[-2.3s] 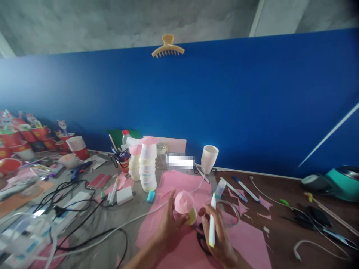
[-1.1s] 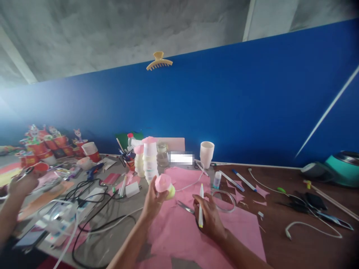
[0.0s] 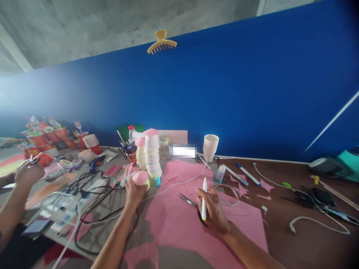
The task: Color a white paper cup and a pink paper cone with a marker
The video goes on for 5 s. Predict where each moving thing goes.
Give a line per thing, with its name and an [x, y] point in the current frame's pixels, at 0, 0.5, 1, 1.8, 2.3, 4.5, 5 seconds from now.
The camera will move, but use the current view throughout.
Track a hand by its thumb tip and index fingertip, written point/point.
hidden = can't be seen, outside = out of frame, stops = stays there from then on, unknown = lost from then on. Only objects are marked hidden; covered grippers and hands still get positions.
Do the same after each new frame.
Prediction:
white marker with yellow end: [204, 200] [204, 200] [188, 221] [213, 192] [215, 189] [217, 187] [166, 252]
left hand: [146, 184]/[136, 175] [132, 175]/[120, 167] [140, 152]/[134, 147] [183, 215]/[186, 213] [192, 193]/[195, 190] [195, 207]/[197, 203] [190, 196]/[192, 196]
right hand: [200, 198]/[192, 189] [199, 199]/[193, 191] [180, 229]/[177, 210] [204, 190]/[205, 182] [207, 187]/[208, 180] [209, 186]/[209, 178] outside/[176, 258]

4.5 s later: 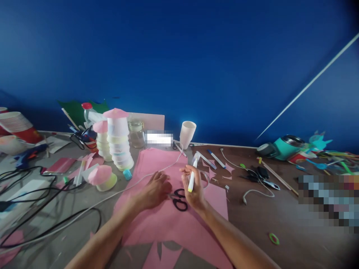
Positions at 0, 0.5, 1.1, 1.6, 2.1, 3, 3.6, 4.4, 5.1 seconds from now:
white marker with yellow end: [192, 176] [136, 254] [179, 182] [177, 183] [187, 175] [187, 176] [184, 175] [180, 176] [190, 185]
black-handled scissors: [176, 198] [176, 198] [176, 198] [166, 184] [175, 171] [175, 173] [174, 174] [172, 176] [174, 180]
large pink paper sheets: [174, 215] [174, 215] [174, 215] [174, 215] [174, 215] [174, 215] [174, 215] [172, 212] [169, 209]
left hand: [169, 196]/[171, 193] [164, 186]/[166, 186] [149, 172]/[157, 170] [148, 176]/[148, 173] unknown
right hand: [185, 176]/[185, 167] outside/[147, 258] [172, 188]/[168, 180] [174, 188]/[169, 182] [179, 177]/[179, 168] [179, 178]/[179, 168] [178, 179]/[177, 168] [178, 179]/[172, 170] [191, 191]/[181, 180]

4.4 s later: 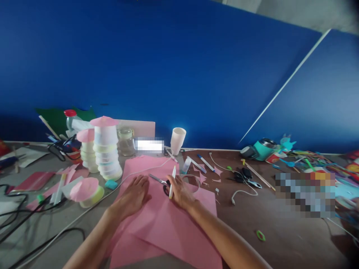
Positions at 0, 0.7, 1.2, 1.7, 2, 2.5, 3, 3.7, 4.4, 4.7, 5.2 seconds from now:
white marker with yellow end: [172, 183] [182, 191] [170, 189] [178, 175] [178, 171] [176, 201] [177, 205] [177, 210] [166, 202] [162, 192] [171, 197]
black-handled scissors: [164, 184] [166, 188] [161, 188] [170, 175] [171, 172] stops
large pink paper sheets: [165, 223] [162, 220] [162, 220] [162, 220] [162, 220] [162, 220] [163, 224] [159, 222] [152, 224] stops
left hand: [148, 194]/[151, 183] [150, 195]/[146, 190] [149, 197]/[147, 191] [150, 197]/[148, 190] [151, 197]/[153, 191] [149, 194]/[153, 191] [148, 190]/[151, 186] [146, 188]/[150, 186] [146, 186]/[151, 185] [148, 189]/[151, 186] [147, 186]/[147, 191]
right hand: [170, 186]/[164, 178] [183, 198]/[174, 187] [170, 196]/[164, 186] [178, 181]/[173, 175] [178, 177]/[174, 171] [172, 207]/[167, 195] unknown

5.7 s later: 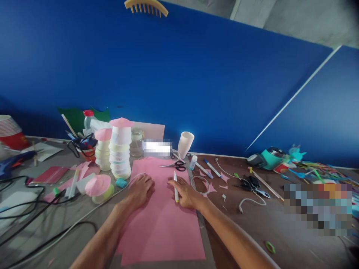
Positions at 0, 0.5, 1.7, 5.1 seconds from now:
white marker with yellow end: [176, 187] [179, 196] [175, 187] [178, 190]
left hand: [154, 187]/[153, 188] [151, 187]/[154, 185] [157, 187]/[159, 192] [152, 179]/[161, 181]
right hand: [174, 198]/[166, 184] [175, 205]/[168, 190] [176, 195]/[166, 180] [180, 185]/[178, 188]

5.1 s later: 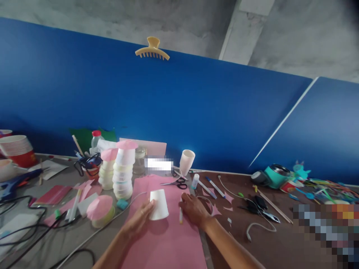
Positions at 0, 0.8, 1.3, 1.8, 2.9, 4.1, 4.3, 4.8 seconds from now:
white marker with yellow end: [181, 211] [180, 199] [176, 204] [174, 212] [177, 215] [178, 217] [178, 214] [179, 211]
left hand: [155, 201]/[163, 203] [158, 201]/[165, 197] [161, 204]/[166, 195] [161, 204]/[167, 199] [163, 206]/[166, 196] stops
right hand: [183, 206]/[181, 210] [176, 199]/[172, 192] [170, 211]/[171, 197] [169, 217]/[168, 203] [173, 212]/[168, 208] [173, 213]/[169, 211] [174, 211]/[170, 209] [175, 208]/[172, 206]

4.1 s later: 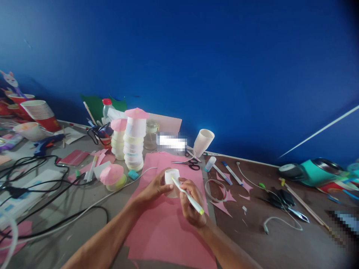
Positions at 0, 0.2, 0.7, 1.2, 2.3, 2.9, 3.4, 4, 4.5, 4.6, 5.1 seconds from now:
white marker with yellow end: [188, 197] [189, 194] [190, 191] [192, 190] [191, 192] [189, 193] [192, 190] [193, 186] [190, 192] [190, 193] [187, 194]
left hand: [175, 186]/[176, 175] [175, 186]/[176, 173] [174, 185]/[177, 174] [173, 185]/[175, 172] [174, 185]/[176, 173] [175, 185]/[177, 175] [174, 186]/[177, 174] [170, 180]/[174, 169] [174, 186]/[178, 175] stops
right hand: [183, 192]/[180, 189] [185, 190]/[181, 187] [186, 187]/[182, 184] [188, 185]/[184, 184] [188, 187]/[184, 186] [184, 189]/[180, 187] [189, 186]/[184, 184] [190, 183]/[184, 178] [186, 193]/[180, 181] [186, 194]/[180, 181] [182, 191]/[179, 183]

